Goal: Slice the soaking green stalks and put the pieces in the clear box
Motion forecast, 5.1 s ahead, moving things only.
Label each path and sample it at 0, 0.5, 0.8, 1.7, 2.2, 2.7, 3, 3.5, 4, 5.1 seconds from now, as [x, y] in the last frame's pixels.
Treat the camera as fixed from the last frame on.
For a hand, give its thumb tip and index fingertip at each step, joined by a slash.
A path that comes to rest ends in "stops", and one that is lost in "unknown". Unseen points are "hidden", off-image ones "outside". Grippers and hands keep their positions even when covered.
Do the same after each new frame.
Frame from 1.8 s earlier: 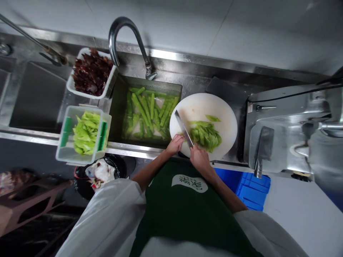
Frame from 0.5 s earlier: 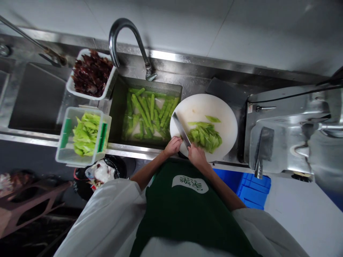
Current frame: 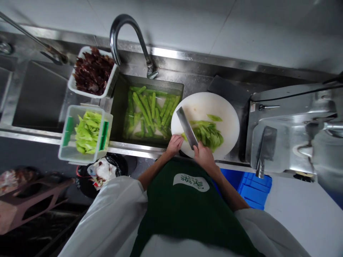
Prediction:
black-handled cleaver: [188, 130] [187, 131] [187, 130] [206, 119] [229, 130] [234, 158] [225, 154] [217, 153] [221, 155] [97, 148]
pile of green stalk slices: [207, 134] [207, 134] [207, 134] [207, 134] [207, 134] [207, 134] [214, 136] [214, 134] [222, 136] [83, 142]
short green stalk piece: [184, 136] [183, 136] [183, 135] [191, 125] [194, 133] hidden hidden hidden hidden hidden
left hand: [184, 141]/[185, 140] [184, 141]/[185, 140] [185, 141]/[185, 140] [186, 118]/[197, 122] [195, 127]/[200, 127] [195, 129]/[193, 121] [216, 142]/[211, 126] [220, 145]/[220, 131] [231, 149]/[232, 135] [85, 134]/[82, 127]
right hand: [195, 146]/[195, 147] [194, 146]/[194, 147] [194, 146]/[194, 146] [207, 133]/[210, 137] [226, 140]/[227, 144] [231, 167]/[232, 171] [221, 163]/[223, 169] [211, 159]/[214, 162] [214, 161]/[216, 165] [94, 155]/[99, 153]

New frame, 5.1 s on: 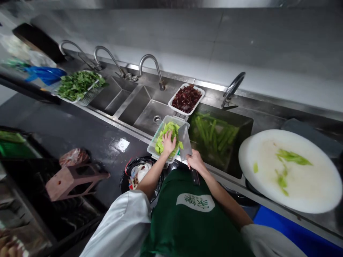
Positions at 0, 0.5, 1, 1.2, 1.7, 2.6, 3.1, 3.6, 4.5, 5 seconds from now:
black-handled cleaver: [186, 148] [196, 141] [326, 185] outside [307, 165] [301, 190] [299, 181] [260, 152] [189, 138] [203, 141]
small bunch of green slices: [287, 166] [287, 166] [287, 166] [287, 166] [284, 161] [278, 171] [294, 173] [256, 148] [169, 138] hidden
left hand: [177, 135]/[173, 130] [174, 138]/[172, 131] [206, 140]/[208, 136] [256, 157]/[255, 148] [273, 143]/[266, 137] [293, 176]/[287, 162] [306, 184]/[300, 170] [269, 155]/[268, 145] [174, 135]/[172, 126] [171, 128]/[172, 124]
right hand: [183, 154]/[186, 154] [196, 153]/[201, 155] [325, 207]/[323, 211] outside [326, 192]/[316, 188] [296, 201]/[299, 211] [296, 195]/[300, 204] [258, 170]/[258, 172] [188, 148]/[191, 149] [200, 153]/[206, 157]

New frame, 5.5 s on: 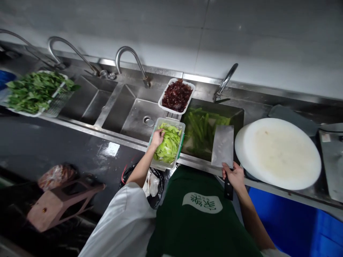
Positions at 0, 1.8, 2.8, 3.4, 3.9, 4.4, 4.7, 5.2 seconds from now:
black-handled cleaver: [223, 150] [287, 156] [304, 163] [306, 166] [297, 153] [287, 149] [282, 149] [280, 149]
right hand: [221, 162]/[226, 167] [287, 169]/[291, 173] [316, 178]/[312, 178] [331, 188]/[323, 187] [316, 172]/[308, 172] [303, 166]/[297, 167] [301, 168]/[292, 166] [299, 167]/[290, 167]

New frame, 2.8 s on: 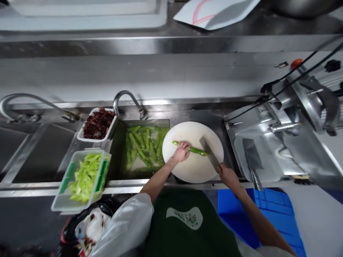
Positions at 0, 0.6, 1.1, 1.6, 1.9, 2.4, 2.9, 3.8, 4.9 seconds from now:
black-handled cleaver: [211, 156] [209, 159] [201, 149] [195, 148] [191, 149] [189, 150] [188, 152] [191, 158] [195, 162]
left hand: [189, 151]/[193, 147] [197, 154]/[197, 152] [191, 153]/[192, 151] [186, 151]/[188, 150] [186, 151]/[188, 150] [183, 150]/[184, 149] [178, 149]/[181, 147] [184, 157]/[185, 157] [184, 158]/[187, 157]
right hand: [218, 166]/[219, 167] [223, 173]/[222, 173] [211, 162]/[211, 163] [204, 160]/[205, 161] [202, 162]/[201, 162] [199, 163]/[199, 164] [198, 163]/[198, 165] [201, 170]/[202, 173] [207, 172]/[208, 174]

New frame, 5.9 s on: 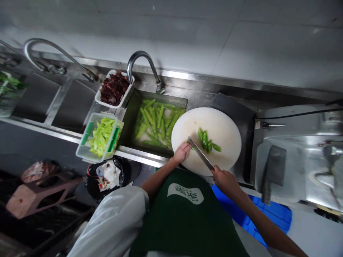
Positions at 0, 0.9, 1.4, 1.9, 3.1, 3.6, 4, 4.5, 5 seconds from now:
black-handled cleaver: [202, 156] [203, 155] [207, 154] [203, 157] [197, 152] [195, 151] stops
short green stalk piece: hidden hidden hidden [188, 125] [187, 145] stops
left hand: [190, 148]/[193, 147] [190, 149]/[193, 146] [184, 137]/[187, 137] [190, 129]/[187, 129] [186, 145]/[188, 144] [185, 146]/[188, 144] stops
right hand: [211, 169]/[212, 170] [214, 169]/[216, 172] [218, 170]/[219, 172] [213, 172]/[213, 173] [206, 167]/[206, 167] stops

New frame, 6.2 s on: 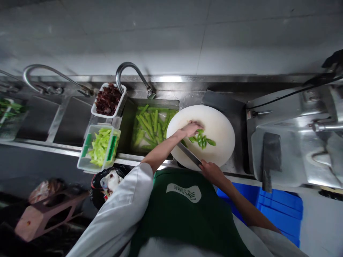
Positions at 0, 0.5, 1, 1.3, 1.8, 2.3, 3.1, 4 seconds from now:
black-handled cleaver: [191, 156] [192, 150] [192, 151] [191, 150] [190, 150] [188, 150] [186, 148] [186, 147]
left hand: [198, 133]/[202, 132] [182, 143]/[180, 143] [184, 146]/[186, 146] [183, 147]/[186, 146] [182, 148]/[185, 146] [182, 148]/[185, 147] stops

